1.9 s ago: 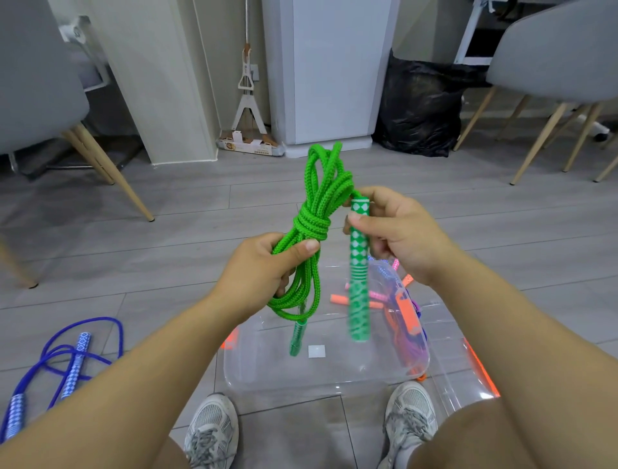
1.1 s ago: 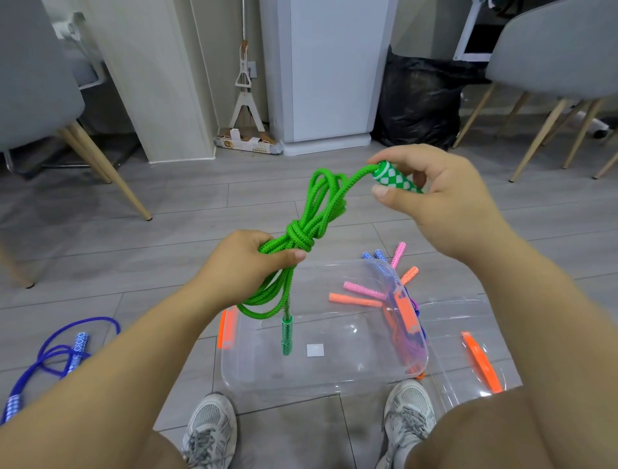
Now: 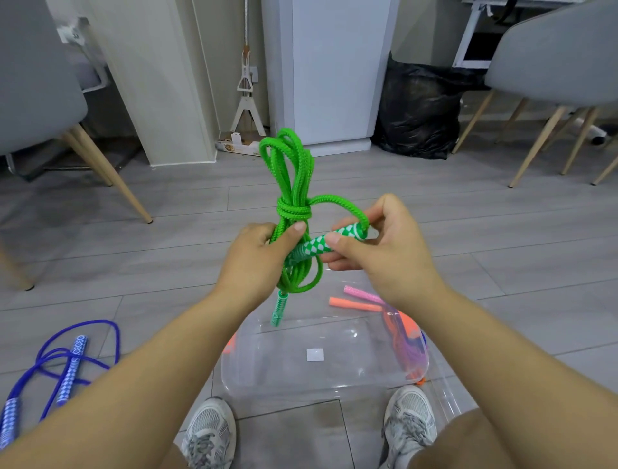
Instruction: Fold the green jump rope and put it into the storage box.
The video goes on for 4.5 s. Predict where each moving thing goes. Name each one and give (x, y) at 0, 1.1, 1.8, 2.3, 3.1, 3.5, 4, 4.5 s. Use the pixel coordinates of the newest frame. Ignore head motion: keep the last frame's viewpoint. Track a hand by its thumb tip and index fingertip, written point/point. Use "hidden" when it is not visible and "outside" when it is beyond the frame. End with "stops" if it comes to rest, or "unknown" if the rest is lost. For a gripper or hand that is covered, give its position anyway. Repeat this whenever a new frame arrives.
green jump rope: (294, 210) (321, 245) (361, 256) (353, 276) (358, 265) (355, 272) (329, 273) (191, 220)
left hand: (299, 218)/(284, 250) (318, 259)/(291, 263) (265, 290)/(263, 285) (277, 283)/(273, 282) (261, 267)/(264, 273) (243, 268)/(230, 290) (225, 293)/(225, 310) (133, 301)/(148, 288)
right hand: (327, 238)/(361, 227) (338, 206)/(343, 200) (393, 248)/(392, 222) (383, 274)/(373, 258) (402, 257)/(402, 260) (405, 262)/(411, 270) (381, 260)/(385, 262) (210, 194)/(214, 189)

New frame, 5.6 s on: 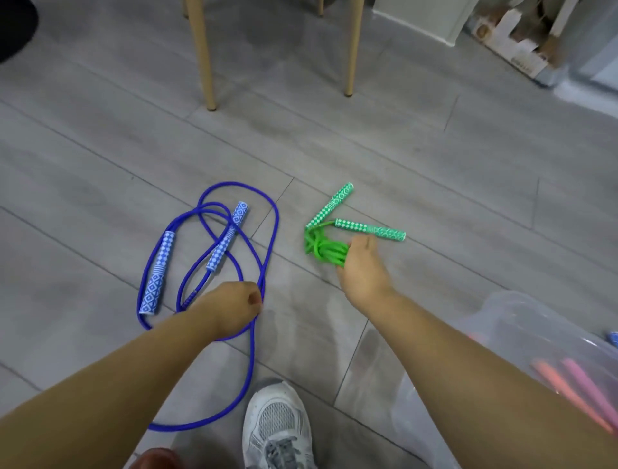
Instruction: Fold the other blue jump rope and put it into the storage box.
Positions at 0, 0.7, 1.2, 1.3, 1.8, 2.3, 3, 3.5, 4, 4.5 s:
green jump rope: (333, 251) (314, 289) stops
blue jump rope: (220, 271) (205, 283) (210, 287) (210, 289) (293, 386) outside outside hidden hidden hidden
left hand: (259, 300)/(257, 303) (192, 314)/(192, 287) (203, 298)/(214, 278) (212, 285)/(218, 273) (373, 301)/(373, 274) outside outside unknown
right hand: (344, 262)/(352, 243) (302, 310)/(311, 303) (314, 313)/(323, 303) (319, 317)/(327, 306) (445, 367)/(443, 350) outside unknown

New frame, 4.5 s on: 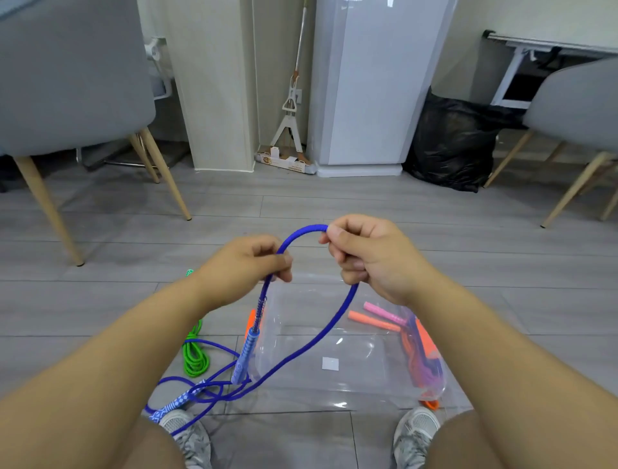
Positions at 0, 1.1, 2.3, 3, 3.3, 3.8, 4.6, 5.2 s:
blue jump rope: (309, 232) (316, 201) (326, 238) (307, 263) (264, 253) (268, 271) (297, 267) (281, 253)
left hand: (288, 260)/(290, 270) (295, 212)/(302, 223) (256, 190)/(290, 197) (292, 197)/(311, 199) (237, 179)/(256, 177) (273, 220)/(276, 230) (307, 233)/(304, 247) (286, 204)/(310, 231)
right hand: (326, 229)/(323, 244) (346, 227)/(347, 240) (353, 254)/(338, 267) (314, 281)/(303, 298) (339, 305)/(330, 321) (363, 302)/(364, 315) (329, 254)/(333, 260) (380, 231)/(387, 246)

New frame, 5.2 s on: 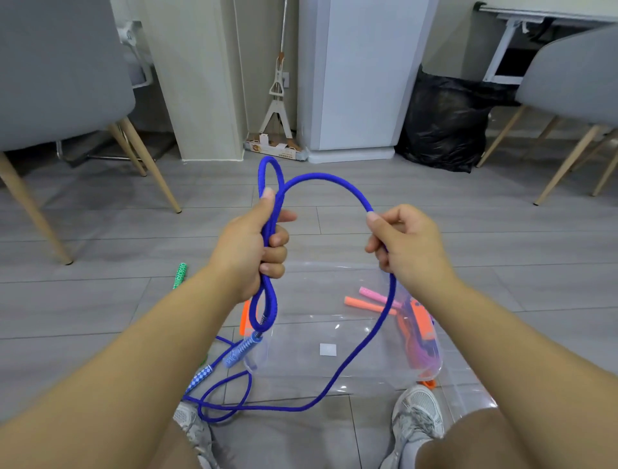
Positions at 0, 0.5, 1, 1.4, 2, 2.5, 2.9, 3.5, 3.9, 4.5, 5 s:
blue jump rope: (267, 242) (291, 243) (259, 229) (214, 220) (274, 254) (294, 261) (248, 236) (280, 250) (288, 245) (249, 242) (256, 250)
left hand: (270, 190)/(297, 217) (309, 210)/(316, 222) (263, 187)/(269, 211) (198, 176)/(212, 202) (295, 217)/(286, 234) (314, 253)/(309, 255) (267, 224)/(253, 228) (305, 205)/(297, 233) (309, 212)/(313, 229) (254, 198)/(259, 222) (279, 215)/(271, 238)
right hand: (369, 214)/(377, 229) (313, 236)/(310, 229) (334, 257)/(342, 272) (380, 291)/(382, 310) (323, 244)/(318, 262) (312, 232)/(314, 248) (369, 249)/(370, 257) (324, 232)/(314, 230) (309, 237)/(338, 234) (372, 295)/(375, 306) (334, 291)/(337, 310)

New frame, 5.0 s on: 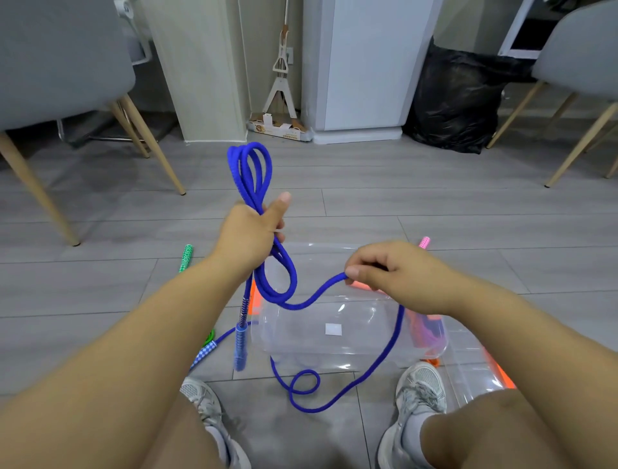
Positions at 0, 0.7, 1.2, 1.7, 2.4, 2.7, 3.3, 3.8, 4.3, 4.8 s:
blue jump rope: (265, 227) (298, 243) (248, 219) (251, 220) (284, 220) (288, 224) (225, 208) (226, 220) (281, 239) (263, 233)
left hand: (287, 192)/(279, 216) (315, 202)/(315, 247) (287, 183)/(261, 205) (294, 198)/(268, 210) (309, 193)/(297, 210) (315, 199)/(307, 213) (230, 168)/(234, 186) (256, 184)/(240, 205) (301, 198)/(309, 235) (292, 196)/(276, 222)
right hand: (344, 268)/(347, 287) (306, 228)/(321, 225) (370, 243)/(370, 253) (346, 221)/(336, 229) (318, 213)/(312, 208) (317, 225)/(336, 213) (340, 279)/(344, 302) (331, 270)/(329, 282) (294, 233)/(287, 236) (322, 244)/(334, 243)

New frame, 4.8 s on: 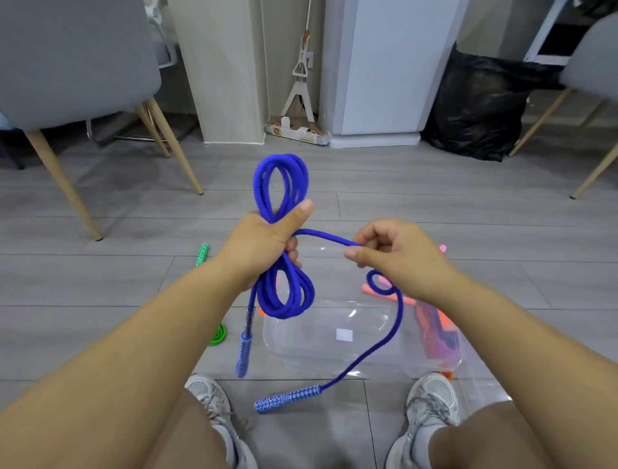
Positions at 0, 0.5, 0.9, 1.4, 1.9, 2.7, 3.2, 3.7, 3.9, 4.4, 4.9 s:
blue jump rope: (282, 237) (242, 219) (229, 221) (247, 239) (274, 245) (297, 233) (272, 223) (210, 199) (213, 212) (281, 242) (300, 251)
left hand: (312, 201)/(295, 226) (282, 198)/(258, 212) (266, 199)/(245, 209) (285, 229)/(260, 234) (296, 203)/(291, 233) (325, 206)/(317, 223) (284, 193)/(291, 212) (220, 161)/(218, 183) (229, 177)/(221, 200) (324, 208)/(291, 231) (331, 271)/(314, 257)
right hand: (340, 250)/(352, 249) (385, 269)/(399, 284) (416, 255)/(405, 243) (395, 268)/(380, 242) (364, 227)/(356, 251) (320, 223)/(324, 248) (348, 255)/(337, 258) (367, 287)/(380, 299) (374, 275)/(373, 284) (320, 241)/(317, 246) (315, 229)/(315, 246)

